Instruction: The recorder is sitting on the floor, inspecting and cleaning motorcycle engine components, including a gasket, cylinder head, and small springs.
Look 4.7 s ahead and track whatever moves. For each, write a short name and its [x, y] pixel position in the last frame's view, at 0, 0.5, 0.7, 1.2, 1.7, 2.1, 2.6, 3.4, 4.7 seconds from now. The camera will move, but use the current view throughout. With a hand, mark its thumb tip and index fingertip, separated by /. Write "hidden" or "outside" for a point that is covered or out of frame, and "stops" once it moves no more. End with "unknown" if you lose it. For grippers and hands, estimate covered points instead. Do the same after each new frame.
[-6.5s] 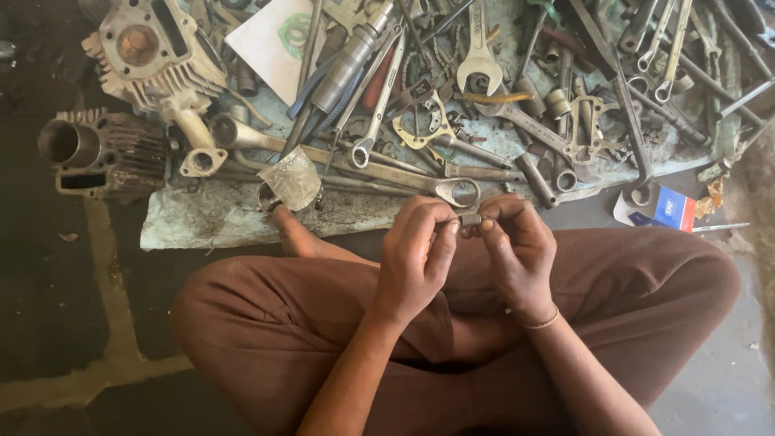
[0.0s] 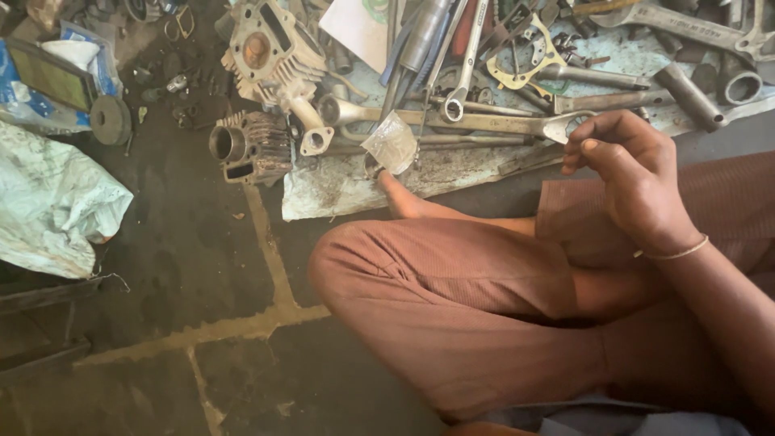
small metal coil spring: hidden hidden hidden [543, 201] [550, 196] [548, 199] [551, 217] [540, 216] [549, 223]
right hand: [593, 144]/[581, 136] [598, 140]/[586, 130] [611, 143]/[599, 131] [584, 200]/[566, 190] [569, 195]/[575, 189] [570, 195]/[577, 189] [573, 208]/[574, 203] [565, 209]/[568, 205] [562, 236]/[561, 214]

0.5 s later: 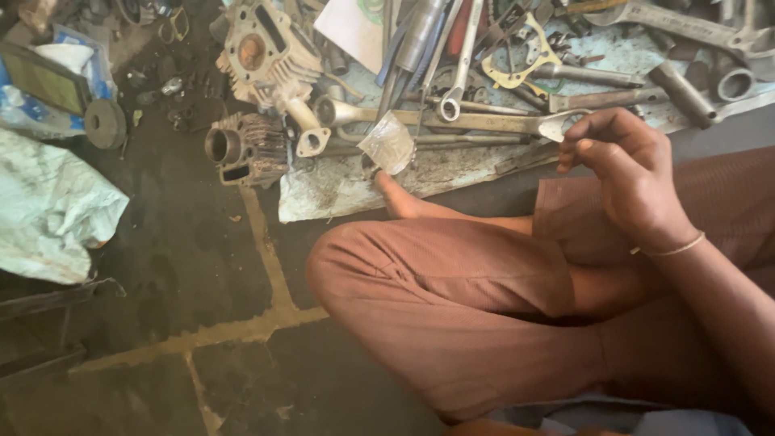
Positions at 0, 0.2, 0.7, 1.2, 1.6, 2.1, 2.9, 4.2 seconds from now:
small metal coil spring: hidden hidden [539, 204] [545, 198] [543, 202] [546, 219] [535, 218] [544, 225]
right hand: [590, 145]/[577, 135] [602, 148]/[590, 136] [578, 203]/[560, 193] [564, 198]/[569, 192] [564, 198]/[571, 192] [566, 210]/[568, 205] [559, 211]/[562, 208] [557, 238]/[556, 216]

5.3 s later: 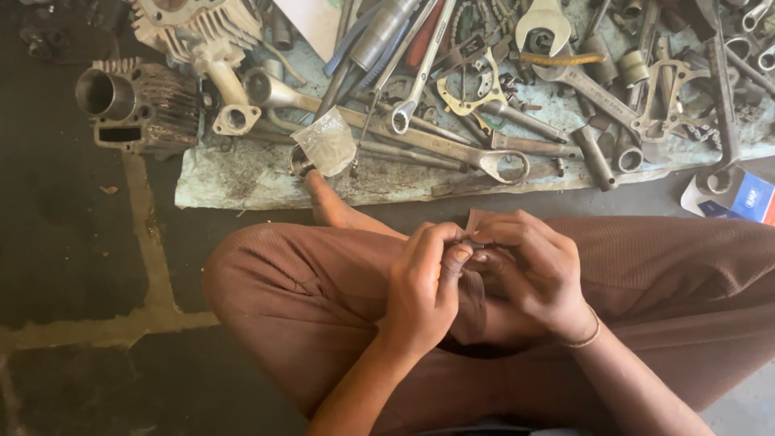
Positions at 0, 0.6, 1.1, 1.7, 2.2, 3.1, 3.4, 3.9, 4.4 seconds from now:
small metal coil spring: [473, 246] [474, 252] [475, 270] [478, 260] [479, 258] [474, 249] [466, 241] [465, 246] [460, 254]
left hand: [467, 244]/[462, 236] [461, 258]/[463, 241] [467, 271]/[468, 257] [468, 272]/[453, 228] [469, 270]/[453, 224] [459, 256]/[460, 241] [453, 245]/[458, 233] [447, 248]/[455, 239] [446, 254]/[456, 248]
right hand: [478, 254]/[484, 235] [508, 210]/[509, 177] [510, 194]/[508, 174] [501, 202]/[502, 183] [509, 228]/[501, 214] [493, 253]/[487, 239] [487, 238]/[471, 236] [486, 239]/[467, 240] [481, 240]/[465, 245]

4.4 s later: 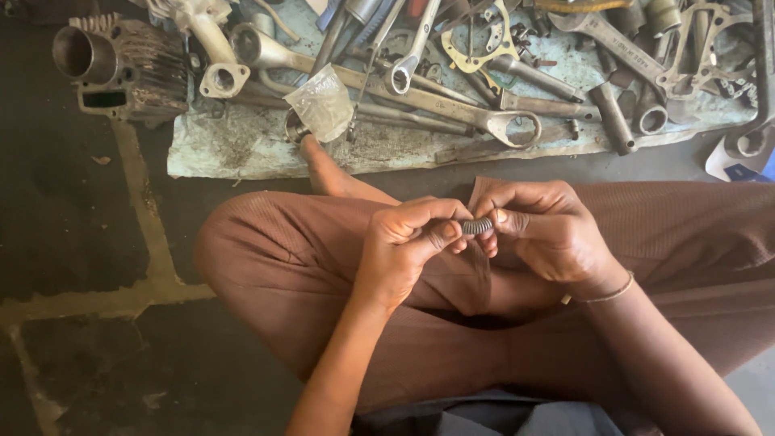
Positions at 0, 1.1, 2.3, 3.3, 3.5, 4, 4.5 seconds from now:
small metal coil spring: [477, 225] [466, 202] [496, 253] [506, 295] [500, 287] [503, 281] [501, 279]
left hand: [461, 226]/[472, 219] [455, 208]/[455, 193] [503, 276]/[458, 274] [494, 317]/[467, 295] [490, 303]/[474, 275] [485, 291]/[486, 276] [484, 282]/[470, 269]
right hand: [501, 210]/[482, 216] [485, 203]/[473, 195] [500, 261]/[529, 255] [525, 305]/[540, 284] [527, 294]/[526, 279] [531, 274]/[514, 273] [524, 285]/[526, 277]

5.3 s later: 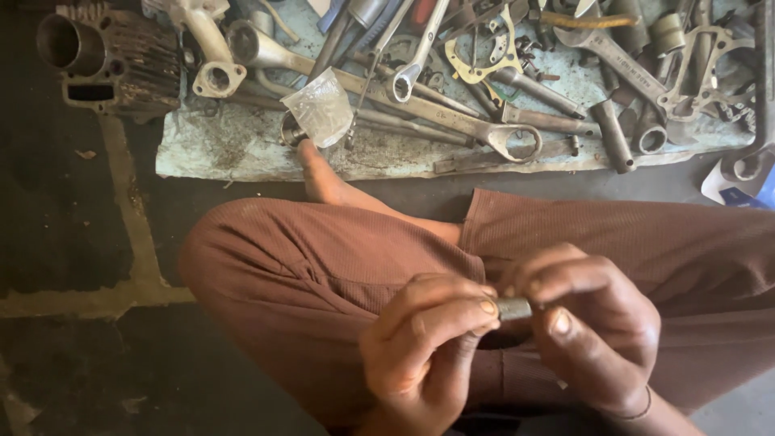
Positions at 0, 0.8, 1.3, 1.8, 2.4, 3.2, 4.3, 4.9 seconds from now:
small metal coil spring: [513, 309] [498, 223] hidden hidden hidden hidden hidden hidden
grey metal cylinder gasket: [706, 69] [706, 69] [706, 69] [706, 69] [703, 96] [757, 100] [584, 103] [583, 116]
left hand: [492, 316]/[482, 311] [489, 228]/[487, 210] [517, 114]/[466, 44] [706, 178]/[716, 156] [712, 147]/[712, 147] [760, 119]/[738, 118] [525, 154]/[517, 142] [529, 161]/[518, 150]
right hand: [557, 323]/[546, 305] [515, 250]/[514, 211] [507, 224]/[523, 181] [458, 218]/[467, 196] [452, 220]/[468, 184] [493, 191]/[496, 178] [668, 158]/[674, 129] [671, 169]/[684, 124]

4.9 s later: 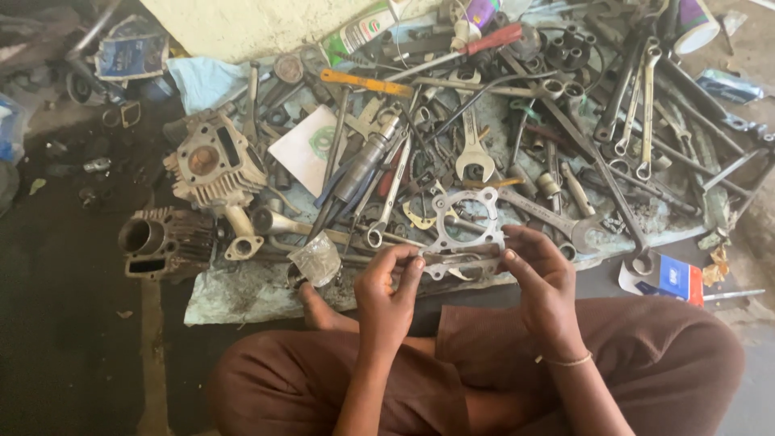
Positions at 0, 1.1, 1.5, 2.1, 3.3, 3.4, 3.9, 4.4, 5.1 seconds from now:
grey metal cylinder gasket: [464, 233] [476, 246] [478, 249] [479, 252] [475, 272] [476, 272] [476, 278] [486, 293] [489, 288]
left hand: [421, 256]/[416, 252] [433, 264]/[428, 260] [441, 271]/[438, 265] [444, 277]/[443, 267] [425, 274]/[424, 269] [426, 274]/[426, 270] [426, 275]/[426, 272] [433, 283]/[433, 279] [444, 293]/[446, 291]
right hand: [508, 252]/[507, 228] [505, 250]/[513, 234] [512, 247]/[513, 241] [518, 241]/[520, 239] [523, 263]/[506, 259] [523, 265]/[506, 263] [526, 266]/[499, 267] [532, 281]/[516, 291] [523, 268]/[514, 275]

